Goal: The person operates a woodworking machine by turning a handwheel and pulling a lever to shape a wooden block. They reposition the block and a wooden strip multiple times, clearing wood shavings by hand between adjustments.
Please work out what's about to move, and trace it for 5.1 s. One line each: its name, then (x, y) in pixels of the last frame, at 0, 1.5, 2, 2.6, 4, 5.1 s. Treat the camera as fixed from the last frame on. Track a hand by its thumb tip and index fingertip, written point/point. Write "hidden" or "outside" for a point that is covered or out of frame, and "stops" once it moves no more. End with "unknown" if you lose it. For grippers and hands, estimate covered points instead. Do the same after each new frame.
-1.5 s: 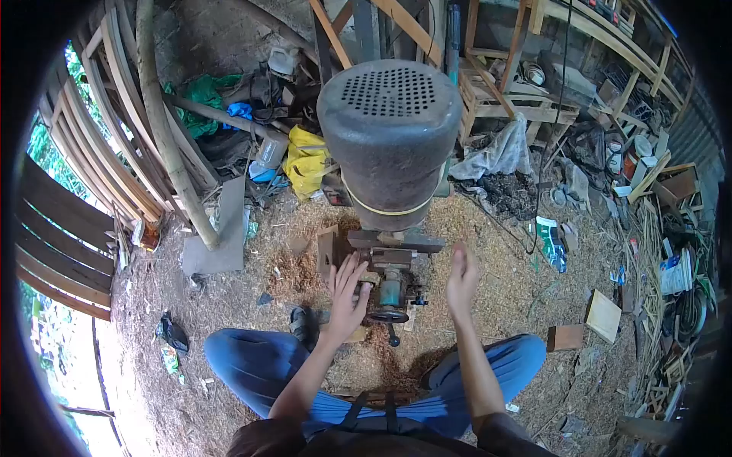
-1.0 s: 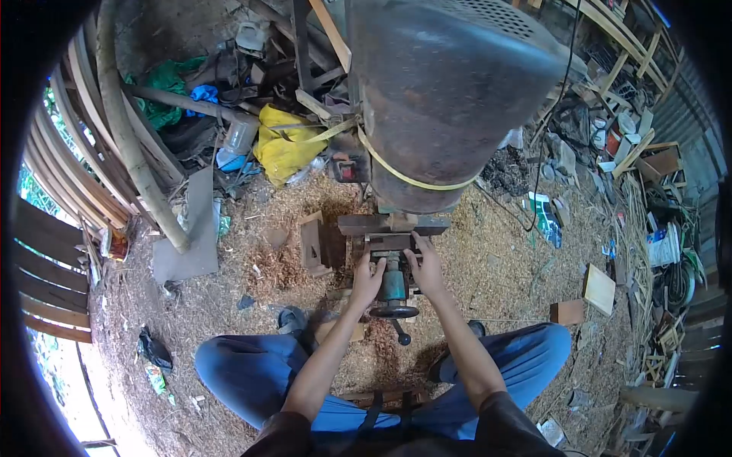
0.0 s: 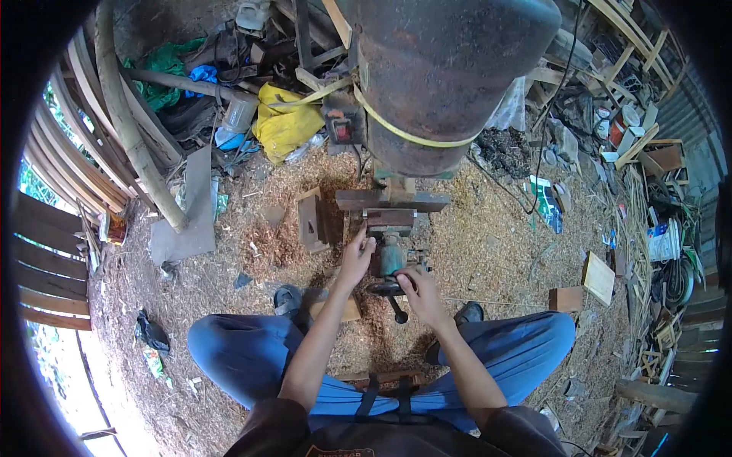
left hand: (374, 238)/(365, 221) (374, 295)/(374, 279) (385, 295)/(383, 278) (390, 274)/(384, 263) (384, 242)/(366, 223) (380, 244)/(365, 223)
right hand: (398, 279)/(399, 274) (383, 292)/(383, 282) (399, 296)/(393, 283) (413, 287)/(416, 269) (410, 239)/(416, 213) (398, 288)/(396, 277)

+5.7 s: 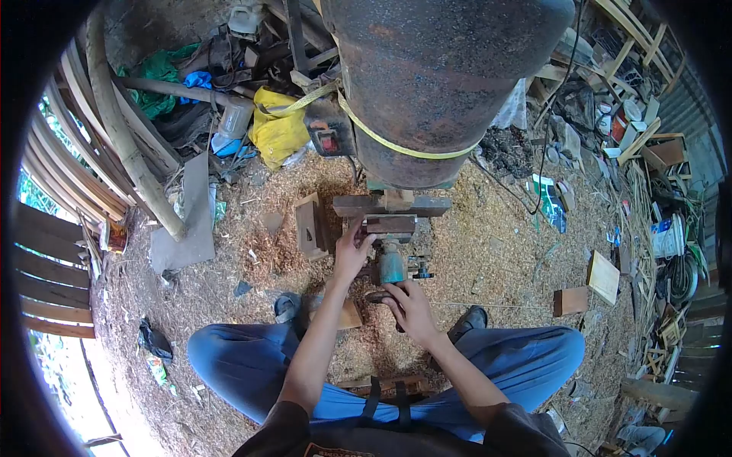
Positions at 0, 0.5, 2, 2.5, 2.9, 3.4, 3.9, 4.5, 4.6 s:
right hand: (385, 301)/(386, 286) (414, 254)/(418, 236) (411, 231)/(413, 213) (413, 228)/(415, 212) (412, 229)/(414, 212) (411, 228)/(416, 212) (415, 236)/(420, 215) (413, 238)/(411, 218) (412, 239)/(410, 216)

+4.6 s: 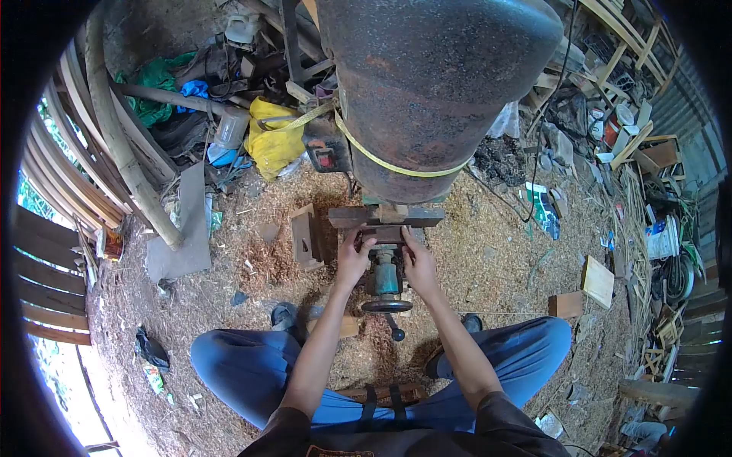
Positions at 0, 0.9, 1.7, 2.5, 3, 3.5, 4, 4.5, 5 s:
left hand: (375, 239)/(363, 223) (376, 245)/(363, 233) (374, 244)/(362, 228) (370, 247)/(362, 232) (371, 252)/(362, 238) (366, 250)/(359, 234) (370, 244)/(359, 228) (368, 242)/(358, 225) (388, 300)/(386, 278)
right hand: (407, 250)/(404, 227) (401, 254)/(404, 227) (403, 243)/(418, 224) (405, 247)/(416, 226) (407, 300)/(405, 293) (370, 310)/(373, 296) (390, 308)/(391, 299) (382, 311)/(379, 299) (399, 309)/(400, 300)

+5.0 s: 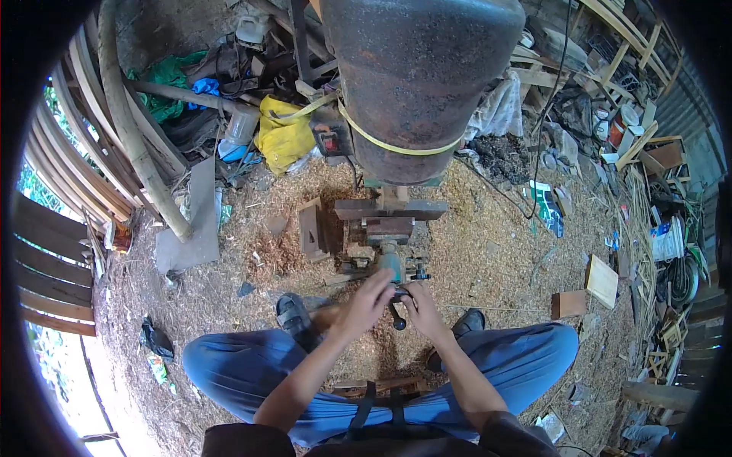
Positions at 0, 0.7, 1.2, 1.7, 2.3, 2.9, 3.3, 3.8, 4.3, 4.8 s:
left hand: (390, 287)/(388, 266) (372, 295)/(371, 281) (373, 297)/(379, 285) (377, 296)/(377, 282) (373, 299)/(381, 284) (382, 297)/(381, 286) (394, 284)/(388, 287) (381, 281)/(382, 288) (379, 280)/(378, 287) (390, 280)/(386, 287)
right hand: (401, 297)/(402, 289) (389, 294)/(393, 282) (395, 295)/(395, 284) (389, 297)/(391, 284) (394, 297)/(394, 287) (389, 297)/(396, 285) (391, 296)/(396, 286) (388, 297)/(389, 289) (383, 295)/(391, 283) (392, 296)/(394, 286)

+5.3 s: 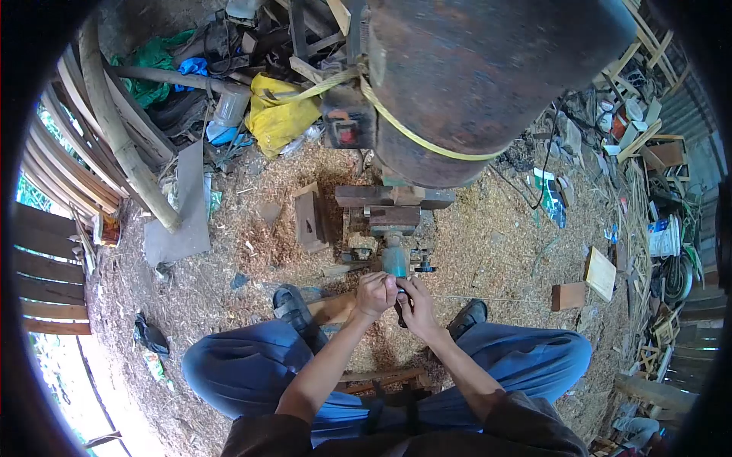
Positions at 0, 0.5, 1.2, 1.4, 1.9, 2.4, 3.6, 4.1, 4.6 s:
left hand: (392, 277)/(391, 284) (389, 278)/(387, 285) (377, 205)/(368, 207) (376, 205)/(368, 204) (377, 209)/(371, 218) (372, 211)/(368, 221) (382, 218)/(369, 207) (382, 214)/(374, 216) (402, 282)/(392, 259)
right hand: (398, 296)/(397, 281) (395, 298)/(395, 285) (415, 217)/(420, 210) (415, 217)/(419, 206) (413, 218)/(420, 206) (411, 217)/(420, 203) (413, 218)/(416, 206) (408, 215)/(417, 202) (427, 270)/(433, 252)

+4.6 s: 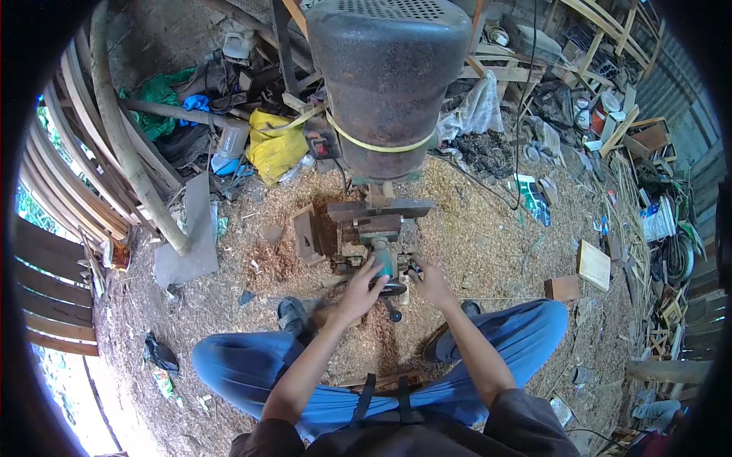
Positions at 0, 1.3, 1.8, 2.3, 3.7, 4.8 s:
green lever with black grip: hidden hidden hidden hidden outside (479, 233)
left hand: (387, 277)/(378, 259) (387, 273)/(386, 254) (385, 271)/(385, 254) (387, 272)/(388, 254) (388, 213)/(373, 169) (350, 238)/(340, 213)
right hand: (412, 270)/(417, 254) (415, 264)/(418, 271) (415, 265)/(418, 266) (418, 260)/(428, 255) (453, 35)/(450, 33) (495, 212)/(461, 224)

